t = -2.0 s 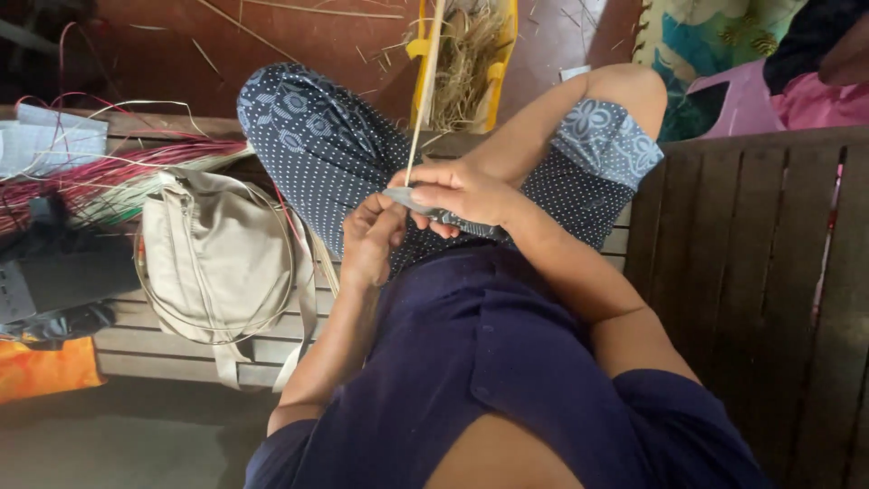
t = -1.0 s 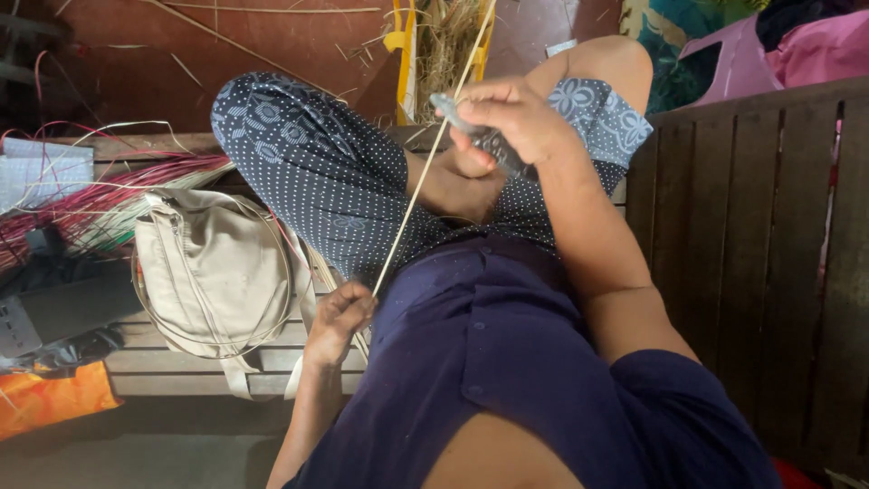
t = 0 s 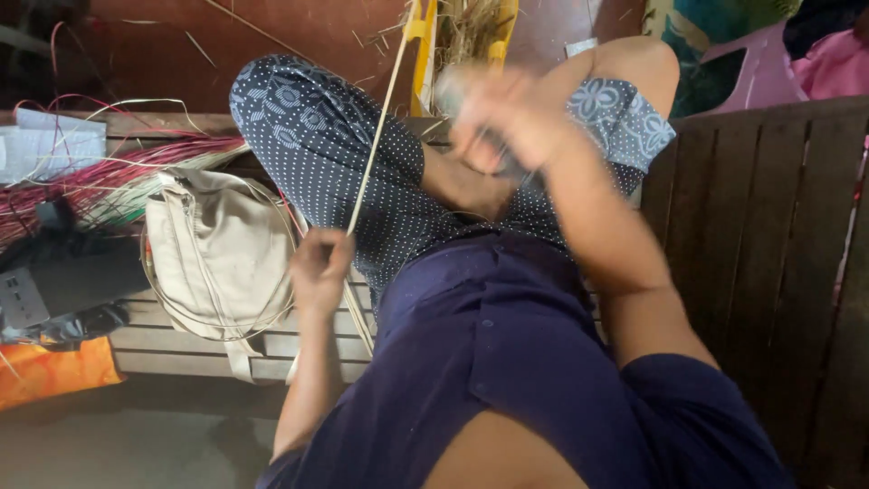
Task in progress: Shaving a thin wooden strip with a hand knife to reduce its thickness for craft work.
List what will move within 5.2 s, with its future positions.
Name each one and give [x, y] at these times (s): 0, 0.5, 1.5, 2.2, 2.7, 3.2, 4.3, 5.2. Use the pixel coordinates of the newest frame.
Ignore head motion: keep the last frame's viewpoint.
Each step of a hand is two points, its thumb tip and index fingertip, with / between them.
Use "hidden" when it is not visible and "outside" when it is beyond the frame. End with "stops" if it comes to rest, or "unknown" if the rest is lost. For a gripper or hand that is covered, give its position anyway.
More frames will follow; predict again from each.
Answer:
hand knife with dark handle: [482, 129] [430, 208] [440, 183] [482, 126] [442, 188] [457, 168] [446, 217] [478, 171]
thin pale wooden strip: [386, 109] [437, 77] [421, 116] [435, 127] [417, 117] [421, 144] [404, 154] [418, 197]
left hand: [348, 244]/[346, 246] [379, 210]/[377, 212] [365, 253]/[363, 254] [346, 281]/[344, 278] [404, 196]/[404, 194] [383, 218]/[379, 221] [388, 208]/[388, 193] [389, 260]/[388, 242]
right hand: [465, 111]/[448, 104] [404, 185]/[384, 184] [414, 156]/[408, 173] [456, 94]/[447, 104] [416, 161]/[398, 167] [432, 139]/[418, 154] [423, 193]/[395, 169] [460, 147]/[439, 146]

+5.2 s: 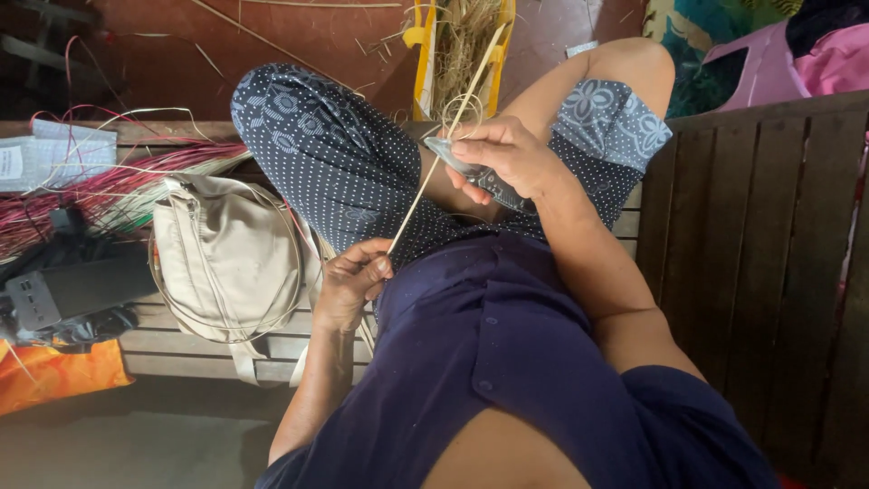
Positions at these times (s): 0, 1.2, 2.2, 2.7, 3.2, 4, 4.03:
hand knife with dark handle: [475, 174] [447, 208] [481, 174] [495, 144] [463, 201] [465, 185] [465, 184]
thin pale wooden strip: [417, 201] [393, 176] [419, 209] [414, 218] [403, 185] [408, 203] [408, 203]
left hand: [390, 264]/[389, 246] [385, 218]/[386, 204] [394, 261]/[399, 245] [383, 275]/[392, 261] [387, 223]/[395, 217] [387, 227]/[387, 226] [386, 228]/[386, 228]
right hand: [457, 151]/[436, 150] [422, 186]/[395, 168] [458, 151]/[444, 165] [476, 119]/[469, 130] [437, 166]/[419, 152] [444, 160]/[428, 162] [444, 158]/[429, 163]

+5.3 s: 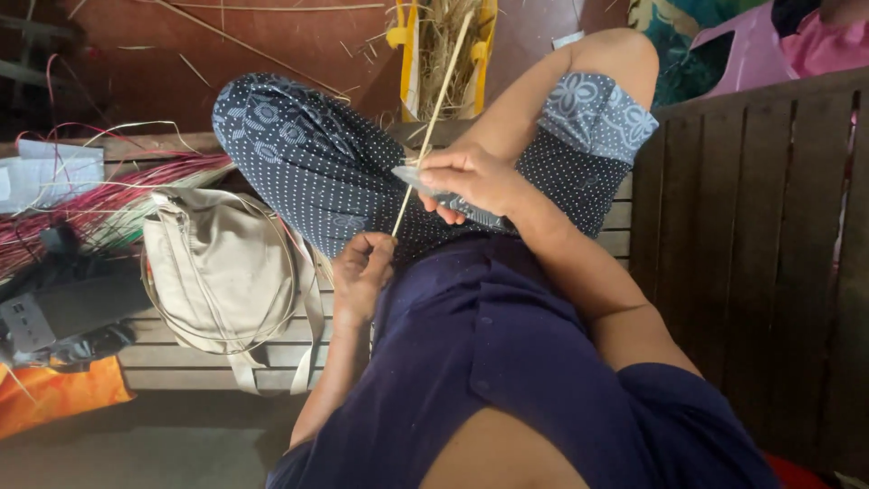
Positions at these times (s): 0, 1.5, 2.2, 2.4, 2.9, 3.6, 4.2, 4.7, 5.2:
hand knife with dark handle: [447, 197] [458, 187] [532, 109] [489, 140] [457, 204] [473, 186] [487, 165] [553, 116] [504, 152]
thin pale wooden strip: [402, 211] [408, 217] [389, 233] [380, 209] [408, 215] [410, 232] [407, 236] [284, 177] [73, 76]
left hand: [388, 244]/[392, 243] [393, 250]/[401, 251] [370, 269]/[374, 271] [372, 244]/[372, 247] [399, 239]/[399, 235] [393, 265]/[396, 262] [389, 270]/[391, 266] [246, 265]/[246, 249] outside
right hand: [424, 179]/[405, 178] [433, 167]/[421, 186] [502, 72]/[498, 86] [467, 114]/[464, 129] [431, 185]/[409, 191] [454, 165]/[425, 162] [466, 142]/[447, 151] [534, 56]/[513, 53] [477, 121]/[461, 116]

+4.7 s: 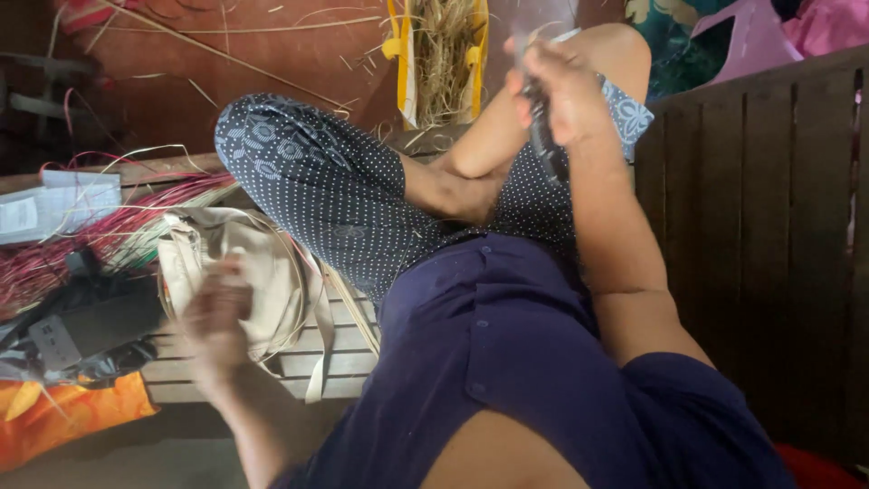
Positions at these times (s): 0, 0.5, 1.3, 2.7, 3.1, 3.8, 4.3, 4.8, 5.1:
hand knife with dark handle: [539, 115] [494, 154] [534, 111] [456, 177] [473, 155] [441, 210] [451, 188] [459, 158] [459, 136]
thin pale wooden strip: [277, 194] [70, 114] [484, 91] [445, 106] [446, 127] [429, 86] [440, 112] [434, 122] [427, 130]
left hand: [248, 281]/[247, 266] outside/[1, 160] [294, 208]/[300, 207] [407, 244]/[403, 236] [393, 282]/[391, 271] [399, 216]/[406, 216] [387, 252]/[391, 251] [377, 278]/[382, 277] [370, 288]/[375, 292]
right hand: [515, 58]/[495, 56] [464, 125]/[449, 122] [525, 66]/[511, 64] [435, 159]/[418, 159] [453, 137]/[436, 132] [415, 196]/[395, 193] [426, 169]/[419, 179] [435, 137]/[422, 141] [434, 119]/[429, 128]

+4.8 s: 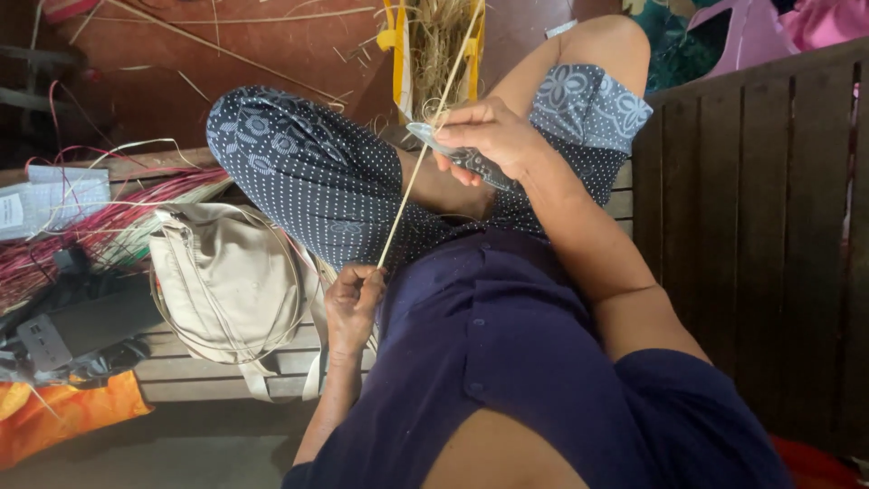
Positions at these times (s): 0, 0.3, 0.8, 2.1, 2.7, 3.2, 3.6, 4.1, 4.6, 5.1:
hand knife with dark handle: [462, 156] [463, 134] [500, 75] [442, 184] [509, 79] [410, 222] [432, 190] [463, 143] [467, 145] [459, 117]
thin pale wooden strip: [436, 120] [429, 127] [425, 137] [428, 109] [425, 146] [396, 89] [425, 107] [424, 126] [432, 122] [378, 114]
left hand: [377, 277]/[382, 276] [369, 287]/[375, 291] [355, 310]/[357, 317] [385, 259]/[392, 257] [350, 308]/[350, 310] [362, 218]/[361, 217] [364, 230]/[363, 232] [339, 268]/[337, 269] [336, 248]/[333, 235] [296, 258]/[308, 246]
right hand: [438, 135]/[425, 138] [437, 116]/[432, 126] [468, 43]/[466, 53] [415, 170]/[407, 186] [485, 45]/[477, 50] [388, 195]/[371, 185] [402, 170]/[384, 174] [439, 112]/[429, 125] [450, 106]/[433, 106] [434, 79]/[419, 98]

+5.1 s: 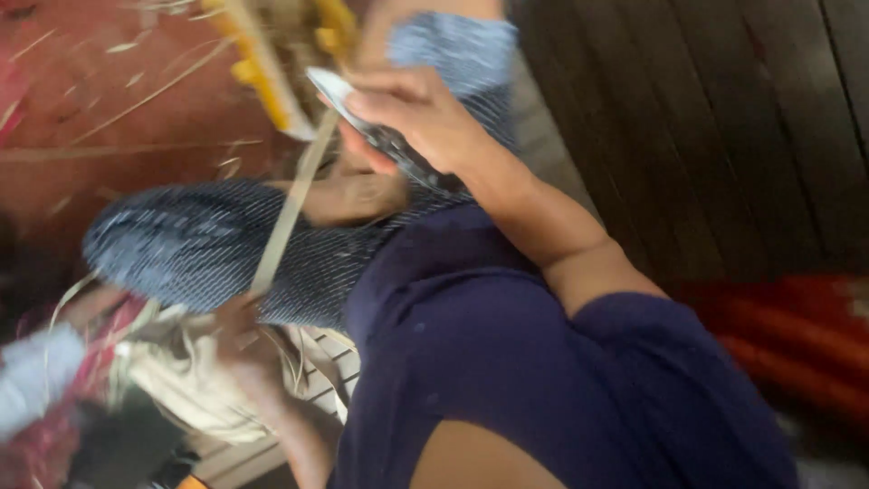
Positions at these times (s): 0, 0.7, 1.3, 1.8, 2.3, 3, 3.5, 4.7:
hand knife with dark handle: [383, 136] [594, 178] [566, 191] [566, 191] [566, 191] [566, 191] [566, 191] hidden
thin pale wooden strip: [319, 143] [346, 148] [368, 152] [400, 144] [410, 121] [511, 54] [648, 95] [640, 90]
left hand: [266, 294]/[277, 280] outside [322, 163]/[323, 166] [318, 170]/[318, 162] [257, 182]/[260, 177] [402, 91]/[400, 94] [435, 92]/[435, 96] [459, 114]/[457, 104]
right hand: [355, 104]/[347, 123] [578, 124]/[581, 122] [440, 135]/[436, 112] [473, 119]/[461, 120] [534, 100]/[534, 84] [501, 134]/[499, 120] [485, 136]/[478, 133] [464, 108]/[471, 101]

